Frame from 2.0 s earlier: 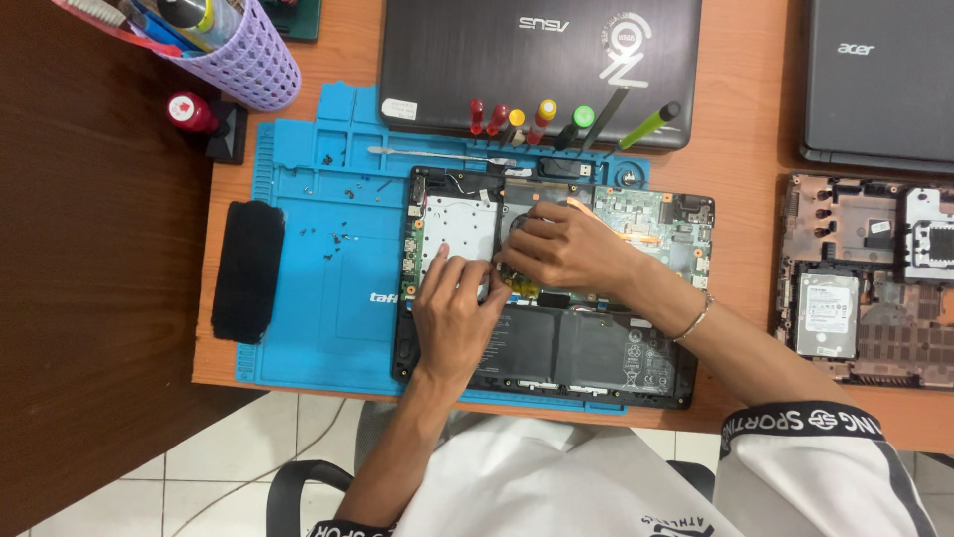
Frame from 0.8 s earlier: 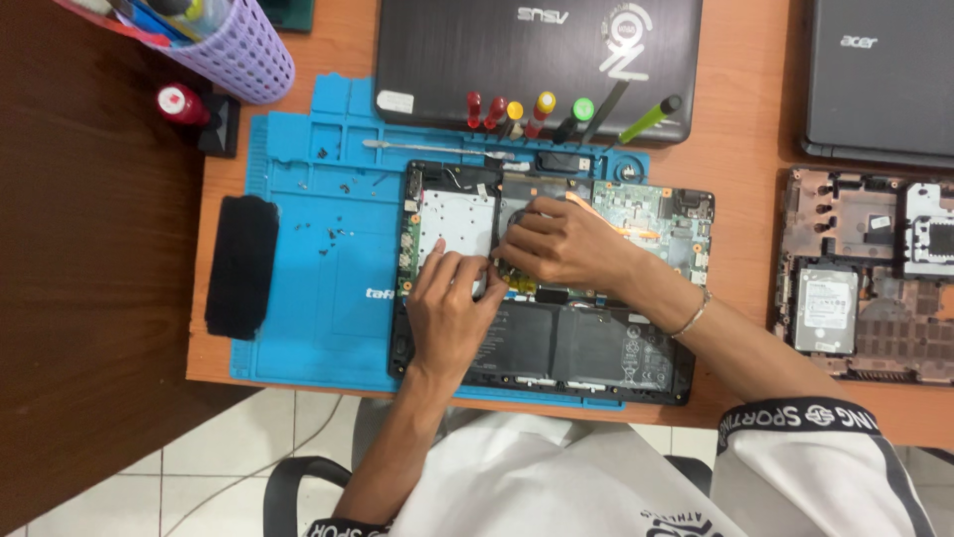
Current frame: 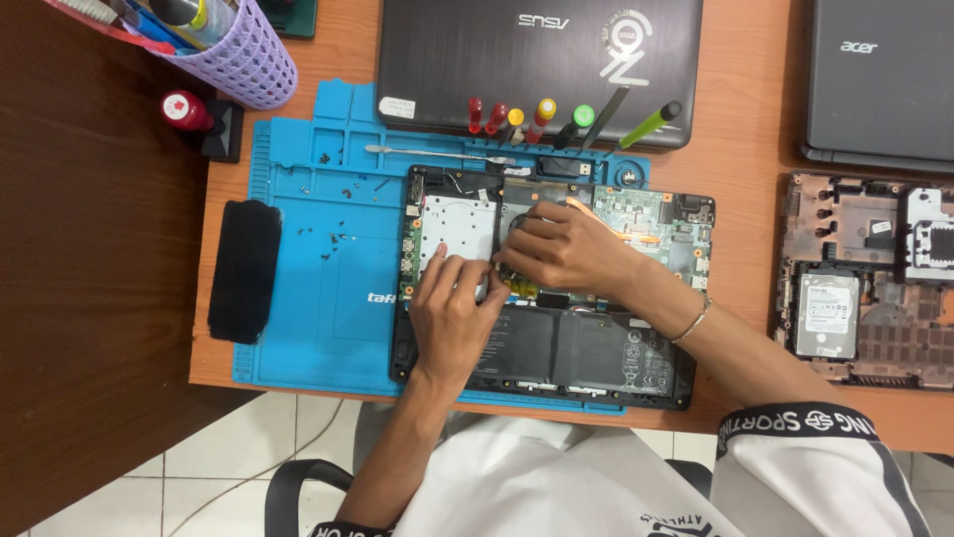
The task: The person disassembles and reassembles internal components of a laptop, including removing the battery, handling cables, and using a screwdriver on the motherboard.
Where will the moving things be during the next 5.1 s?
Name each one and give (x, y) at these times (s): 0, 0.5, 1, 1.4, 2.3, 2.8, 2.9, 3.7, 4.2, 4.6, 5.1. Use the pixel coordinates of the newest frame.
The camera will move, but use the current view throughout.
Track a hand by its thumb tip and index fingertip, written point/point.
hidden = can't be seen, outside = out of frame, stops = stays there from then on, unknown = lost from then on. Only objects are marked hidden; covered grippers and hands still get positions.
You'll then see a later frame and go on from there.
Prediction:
right hand: (521, 256)/(513, 250) (523, 256)/(513, 248) (523, 258)/(514, 250) (523, 257)/(513, 249) (526, 258)/(513, 249) (524, 259)/(512, 251) (524, 258)/(513, 250) (525, 259)/(513, 251) (524, 264)/(511, 252) (525, 264)/(520, 253) (534, 275)/(530, 258)

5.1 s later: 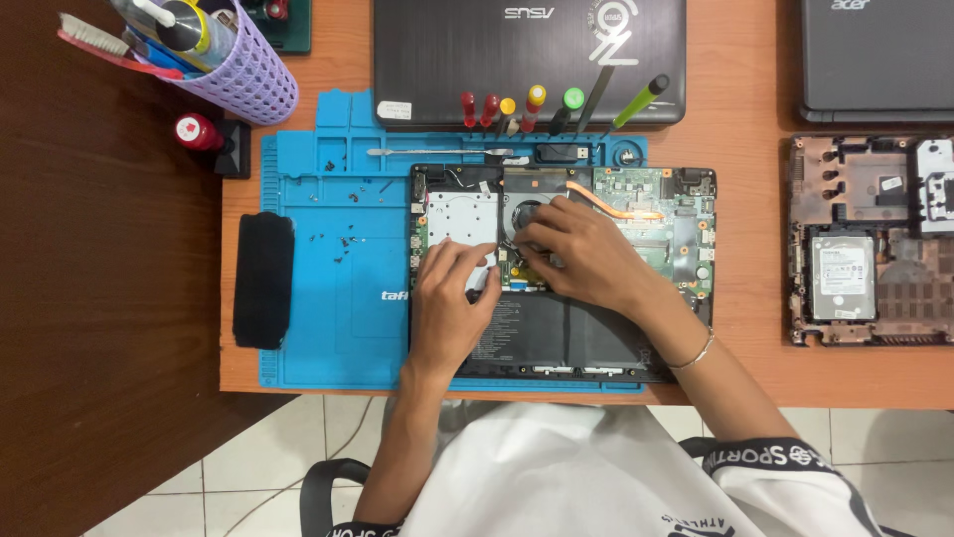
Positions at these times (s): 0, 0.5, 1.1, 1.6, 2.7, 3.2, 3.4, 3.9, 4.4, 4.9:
left hand: (495, 269)/(493, 246) (493, 268)/(489, 256) (484, 269)/(488, 253) (483, 269)/(488, 253) (484, 273)/(491, 255) (497, 269)/(492, 245) (503, 269)/(494, 240) (501, 258)/(499, 245) (495, 255)/(489, 238) (492, 245)/(490, 238)
right hand: (529, 258)/(524, 241) (513, 273)/(509, 251) (509, 271)/(510, 252) (514, 269)/(516, 251) (518, 268)/(522, 250) (517, 265)/(519, 247) (519, 264)/(523, 248) (521, 262)/(524, 239) (525, 254)/(524, 230) (524, 254)/(525, 230)

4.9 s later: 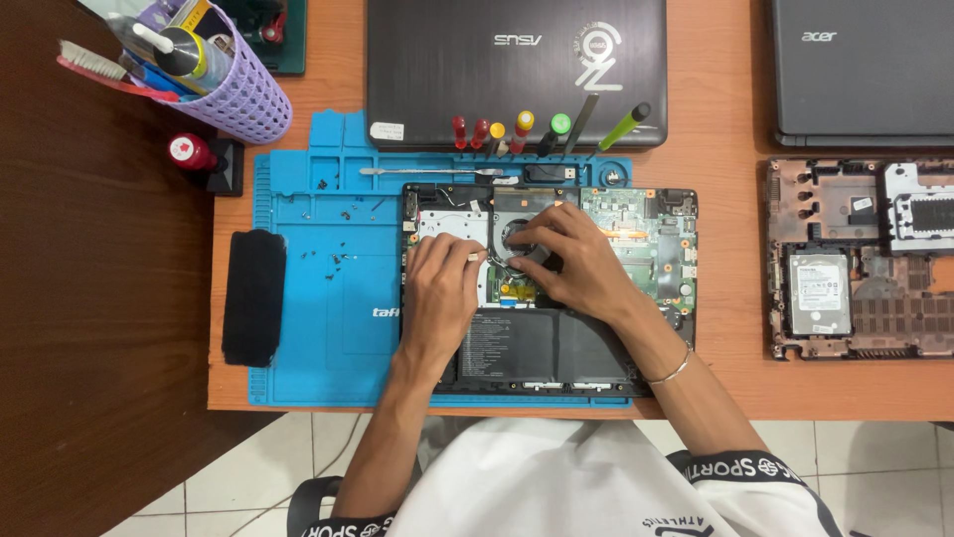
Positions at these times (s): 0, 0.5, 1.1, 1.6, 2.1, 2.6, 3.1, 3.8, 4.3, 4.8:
thin black laptop cable with connector: (490, 227) (489, 225) (490, 222) (491, 223) (495, 216) (495, 211) (494, 210) (492, 206) (490, 207) (489, 217)
left hand: (481, 257)/(480, 251) (475, 263)/(478, 251) (476, 253)/(471, 241) (482, 240)/(476, 236) (486, 227)/(482, 222) (491, 224)/(483, 215) (483, 219)/(481, 214) (479, 216)/(476, 210) (471, 208)/(463, 203) (482, 272)/(466, 242)
right hand: (513, 266)/(514, 243) (513, 266)/(512, 241) (513, 266)/(510, 240) (510, 263)/(512, 224) (506, 238)/(507, 195) (504, 237)/(508, 194) (504, 239)/(507, 194) (503, 239)/(507, 194) (503, 239)/(505, 195) (495, 228)/(494, 193)

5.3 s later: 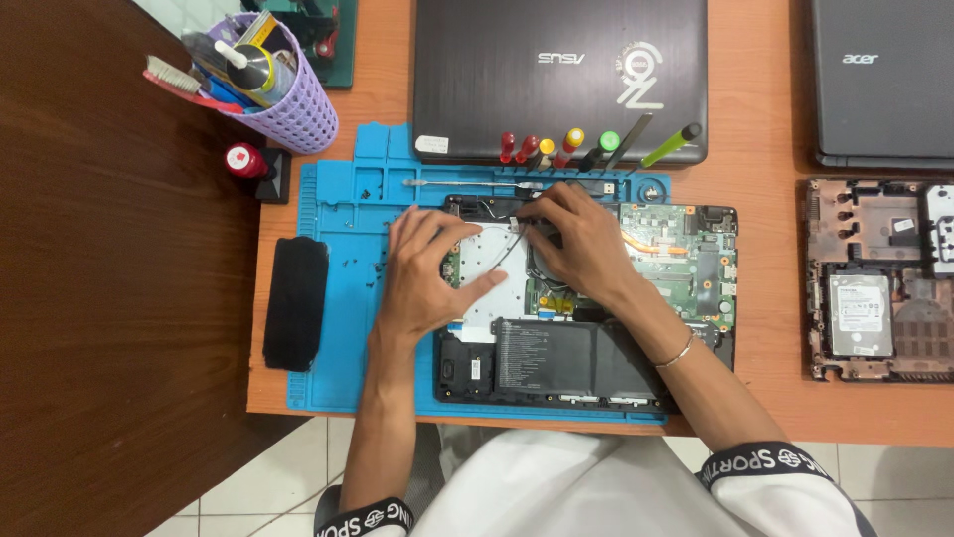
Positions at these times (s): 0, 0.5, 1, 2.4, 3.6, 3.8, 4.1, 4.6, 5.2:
thin black laptop cable with connector: (523, 230) (520, 230) (519, 229) (509, 225) (508, 223) (504, 224) (497, 218) (494, 215) (485, 215)
left hand: (504, 277)/(477, 236) (466, 236)/(462, 222) (450, 230)/(455, 216) (453, 228)/(456, 215) (452, 231)/(455, 216) stops
right hand: (526, 232)/(525, 214) (526, 236)/(525, 224) (521, 233)/(525, 225) (507, 223)/(514, 220) (507, 224)/(513, 220) (502, 226)/(509, 218) (500, 217)/(507, 214) (497, 214)/(503, 209) (490, 221)/(494, 214)

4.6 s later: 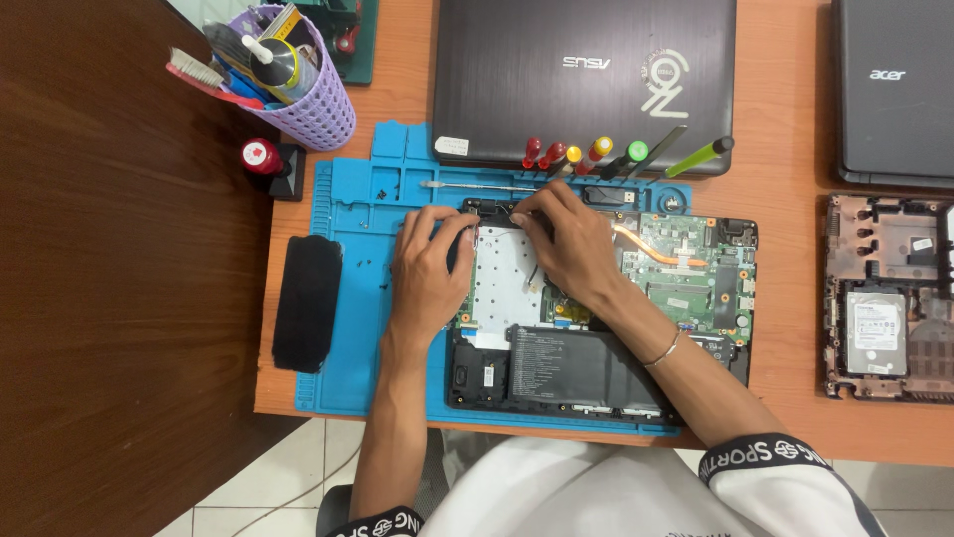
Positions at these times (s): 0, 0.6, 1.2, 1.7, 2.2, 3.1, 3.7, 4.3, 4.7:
thin black laptop cable with connector: (514, 219) (505, 219) (498, 208) (502, 213) (536, 218) (799, 287) outside outside outside
left hand: (470, 235)/(472, 220) (465, 233)/(470, 220) (464, 234)/(468, 220) (462, 232)/(467, 219) (479, 235)/(471, 234) (726, 293)/(729, 282) (952, 336)/(947, 326) outside/(947, 316) outside
right hand: (517, 219)/(524, 213) (509, 225)/(514, 218) (505, 207)/(508, 200) (506, 211)/(512, 204) (544, 234)/(536, 206) (804, 301)/(807, 284) outside outside outside

